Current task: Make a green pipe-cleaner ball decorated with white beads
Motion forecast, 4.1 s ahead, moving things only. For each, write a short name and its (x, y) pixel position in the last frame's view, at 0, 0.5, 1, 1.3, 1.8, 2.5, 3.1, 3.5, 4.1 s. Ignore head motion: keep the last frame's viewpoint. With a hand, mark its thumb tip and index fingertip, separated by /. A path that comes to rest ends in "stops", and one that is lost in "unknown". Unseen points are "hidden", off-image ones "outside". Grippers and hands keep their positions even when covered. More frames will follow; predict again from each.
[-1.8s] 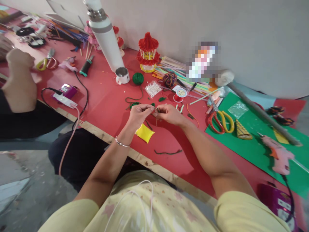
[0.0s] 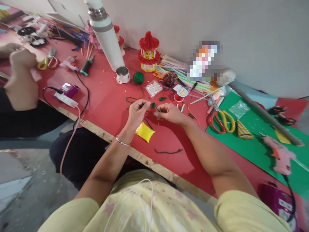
green crocheted ball: (135, 104) (135, 104) (135, 104) (135, 104) (135, 104) (135, 104) (144, 110) (143, 109) (149, 107)
needle threaded with green yarn: (157, 116) (160, 115) (164, 109) (164, 105) (165, 103) (164, 101) (168, 102) (164, 111) (157, 104)
left hand: (151, 102)/(149, 106) (147, 98)/(146, 103) (149, 89)/(146, 92) (160, 94)/(156, 100) (160, 95)/(158, 100) unknown
right hand: (153, 114)/(160, 117) (156, 109)/(161, 112) (161, 102)/(166, 104) (162, 100)/(166, 104) (163, 101)/(163, 97) (167, 97)/(165, 98) (171, 96)/(169, 95) (165, 109)/(166, 112) (161, 106)/(159, 105)

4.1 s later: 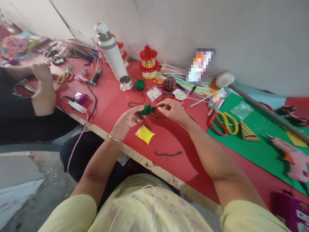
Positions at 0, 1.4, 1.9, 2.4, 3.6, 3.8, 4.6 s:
green crocheted ball: (147, 110) (151, 108) (154, 111) (155, 110) (151, 109) (146, 104) (143, 102)
needle threaded with green yarn: (155, 107) (158, 102) (156, 104) (155, 105) (156, 102) (164, 103) (164, 111)
left hand: (144, 109)/(144, 109) (148, 107)/(150, 107) (151, 110)/(153, 109) (154, 110)/(155, 108) (150, 107)/(150, 107) (144, 103)/(144, 104) (140, 101)/(141, 101)
right hand: (159, 109)/(157, 108) (161, 101)/(160, 104) (156, 106)/(155, 107) (156, 105)/(155, 107) (158, 104)/(156, 102) (164, 103)/(163, 104) (169, 112)/(168, 114)

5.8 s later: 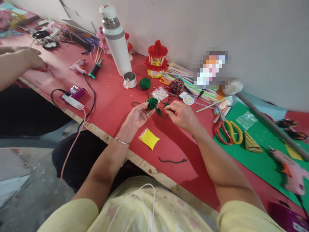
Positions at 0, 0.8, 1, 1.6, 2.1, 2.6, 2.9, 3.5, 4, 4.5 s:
green crocheted ball: (153, 104) (154, 104) (154, 104) (155, 105) (159, 107) (162, 115) (165, 113) (163, 114) stops
needle threaded with green yarn: (162, 109) (161, 109) (160, 109) (161, 109) (157, 105) (159, 109) (162, 97) (148, 93) (143, 71) outside
left hand: (148, 104)/(149, 102) (148, 105)/(150, 103) (148, 105)/(150, 102) (149, 105)/(151, 103) (155, 108)/(155, 105) (164, 113)/(162, 112) (163, 113)/(162, 112) (159, 113)/(160, 112) stops
right hand: (168, 111)/(164, 111) (166, 112)/(162, 113) (165, 112)/(162, 113) (165, 112)/(162, 113) (166, 111)/(163, 107) (163, 108)/(161, 109) (159, 98)/(160, 101) (147, 97)/(148, 99) (137, 67)/(139, 76) outside

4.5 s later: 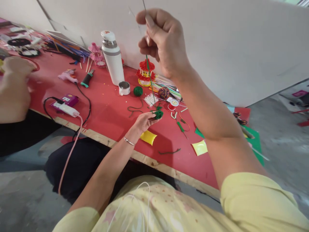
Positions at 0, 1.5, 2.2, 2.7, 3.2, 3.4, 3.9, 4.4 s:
green crocheted ball: (158, 115) (151, 104) stops
needle threaded with green yarn: (145, 13) (147, 115) stops
left hand: (155, 114)/(156, 114) (148, 107)/(154, 108) (148, 106)/(149, 111) (148, 107)/(149, 111) (147, 105)/(147, 111) (147, 106)/(149, 110) stops
right hand: (146, 18)/(138, 21) (143, 120)/(145, 121) (143, 117)/(144, 120) stops

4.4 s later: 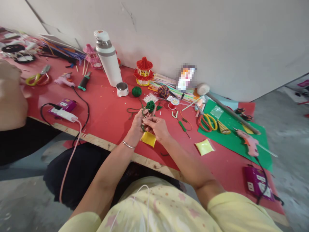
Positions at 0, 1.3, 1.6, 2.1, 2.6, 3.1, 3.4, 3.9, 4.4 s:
green crocheted ball: (151, 106) (146, 110) (146, 110) (148, 113) (147, 112) (149, 113) stops
needle threaded with green yarn: (146, 115) (147, 120) (146, 120) (147, 120) (145, 122) (147, 121) stops
left hand: (148, 109)/(148, 113) (145, 113)/(148, 104) (142, 116)/(146, 105) (146, 106)/(147, 107) (146, 106)/(147, 107) (147, 106)/(149, 109) stops

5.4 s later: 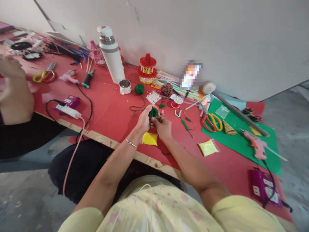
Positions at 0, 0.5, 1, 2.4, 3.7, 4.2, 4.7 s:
green crocheted ball: (154, 113) (152, 114) (156, 117) (157, 120) (166, 119) stops
needle threaded with green yarn: (152, 116) (153, 107) (168, 96) (224, 68) hidden hidden (222, 71)
left hand: (152, 106)/(156, 109) (152, 106)/(157, 110) (159, 110)/(159, 113) (160, 114)/(162, 116) (167, 122)/(169, 114) (164, 120)/(166, 116) (164, 120)/(165, 114)
right hand: (151, 118)/(153, 119) (157, 108)/(156, 109) (164, 96)/(164, 101) (226, 68)/(221, 70) unknown

